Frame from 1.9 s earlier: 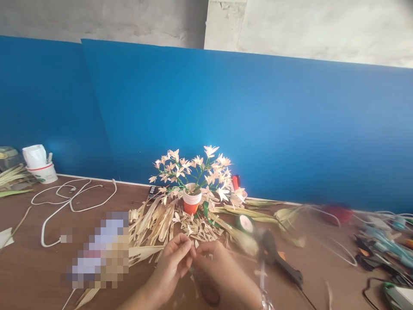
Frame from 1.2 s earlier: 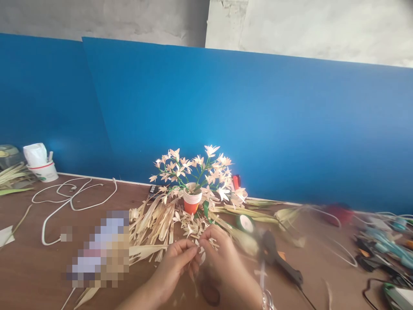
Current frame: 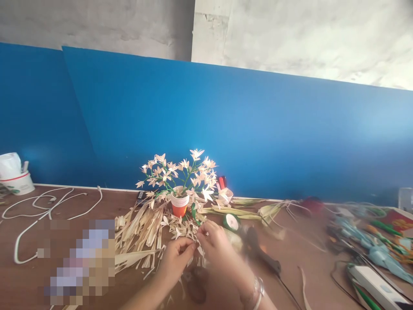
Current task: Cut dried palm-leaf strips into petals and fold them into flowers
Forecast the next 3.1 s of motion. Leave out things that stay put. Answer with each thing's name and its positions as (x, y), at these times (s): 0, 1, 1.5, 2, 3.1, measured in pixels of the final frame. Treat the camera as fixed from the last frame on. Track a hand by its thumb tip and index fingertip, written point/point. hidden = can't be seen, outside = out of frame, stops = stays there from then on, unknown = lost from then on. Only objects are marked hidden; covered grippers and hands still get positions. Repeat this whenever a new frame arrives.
black hot glue gun: (257, 248) (257, 248) (254, 250) hidden (197, 254)
small palm-leaf flower: (197, 241) (192, 242) (186, 239) (186, 239) (189, 242)
left hand: (198, 242)/(198, 253) (192, 242)/(193, 250) (189, 239)/(188, 246) stops
right hand: (202, 234)/(201, 240) (220, 223)/(216, 222) (263, 257)/(259, 243) unknown

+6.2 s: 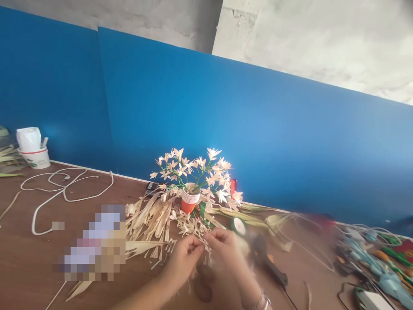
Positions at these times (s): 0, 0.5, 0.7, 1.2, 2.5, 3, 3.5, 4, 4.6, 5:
small palm-leaf flower: (205, 244) (203, 242) (203, 243) (204, 243) (189, 226) (190, 230) (193, 232) stops
left hand: (204, 244)/(203, 251) (200, 243)/(203, 251) (201, 243)/(202, 251) (202, 244)/(201, 249) (189, 227)/(188, 231) (190, 229)/(189, 236) (192, 233)/(192, 241) stops
right hand: (204, 235)/(205, 244) (204, 233)/(206, 243) (205, 232)/(207, 242) (204, 231)/(206, 242) (197, 245)/(190, 241) (201, 227)/(199, 227) (200, 228)/(197, 229) stops

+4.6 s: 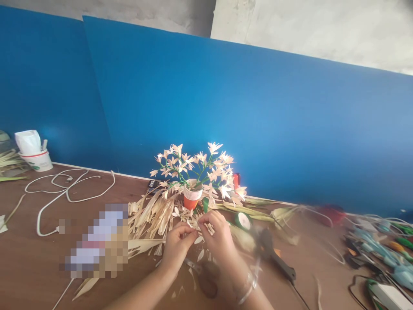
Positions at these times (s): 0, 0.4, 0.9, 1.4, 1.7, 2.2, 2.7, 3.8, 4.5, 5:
small palm-leaf flower: (198, 230) (198, 229) (192, 217) (191, 216) (191, 215) (190, 214) (194, 220) stops
palm-leaf petal: hidden hidden hidden (198, 241) (197, 240) (195, 238) (200, 220) (198, 219) hidden hidden
left hand: (197, 231)/(197, 238) (197, 231)/(198, 238) (191, 224)/(192, 226) (190, 223)/(190, 225) (190, 223)/(190, 224) (189, 222)/(188, 224) (192, 223)/(193, 228) (196, 225)/(198, 228) stops
right hand: (202, 224)/(200, 227) (203, 224)/(200, 227) (202, 232)/(196, 235) (207, 240)/(197, 240) (200, 238)/(191, 238) (195, 238)/(189, 240) (199, 222)/(202, 225) (198, 221)/(201, 223) (198, 220)/(201, 222) (201, 220)/(202, 218)

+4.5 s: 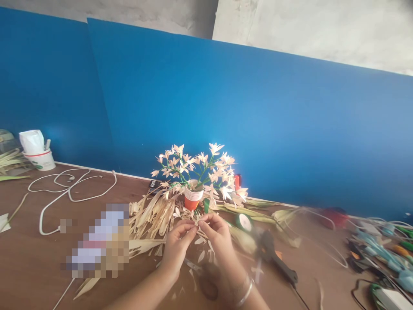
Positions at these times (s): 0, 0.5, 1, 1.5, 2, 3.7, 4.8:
small palm-leaf flower: (197, 222) (197, 221) (192, 212) (187, 207) (183, 200) (181, 200) (193, 214)
left hand: (197, 227)/(199, 230) (197, 225)/(198, 227) (192, 220)/(194, 219) (188, 215)/(190, 215) (183, 208)/(184, 210) (181, 208)/(183, 210) (194, 223)/(196, 223)
right hand: (199, 221)/(202, 223) (201, 221)/(203, 219) (208, 227)/(206, 230) (201, 249)/(197, 255) (182, 266)/(178, 267) unknown

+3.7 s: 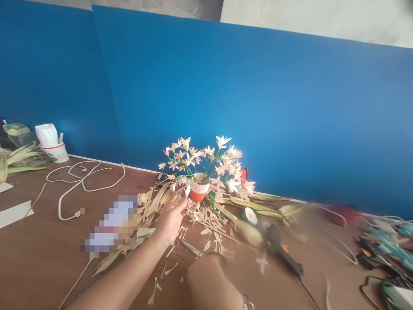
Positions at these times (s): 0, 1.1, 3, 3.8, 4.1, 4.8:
small palm-leaf flower: (188, 192) (200, 206) (206, 225) (214, 226) stops
left hand: (188, 200)/(189, 202) (201, 214)/(203, 215) (206, 220)/(205, 221) (214, 235)/(215, 241) (214, 236)/(216, 244) (215, 229)/(216, 233)

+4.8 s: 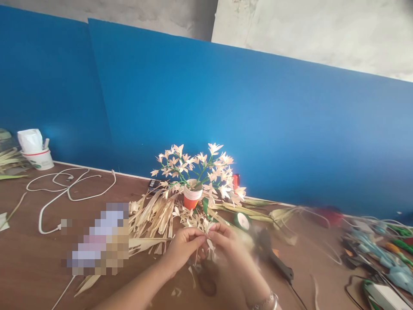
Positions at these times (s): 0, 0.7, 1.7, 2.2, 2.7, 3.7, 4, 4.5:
black hot glue gun: (268, 252) (268, 252) (268, 252) (267, 251) (241, 239) (214, 245) stops
small palm-leaf flower: (207, 234) (210, 236) (209, 235) (205, 235) (202, 231) (198, 225) stops
left hand: (208, 236)/(208, 240) (209, 239)/(209, 242) (208, 237)/(207, 241) (206, 235)/(207, 240) (203, 230)/(203, 235) (199, 227)/(200, 230) stops
right hand: (208, 231)/(212, 234) (212, 227)/(218, 238) (210, 226)/(215, 236) (268, 253)/(271, 248) (232, 240)/(234, 246) (210, 253)/(210, 255) stops

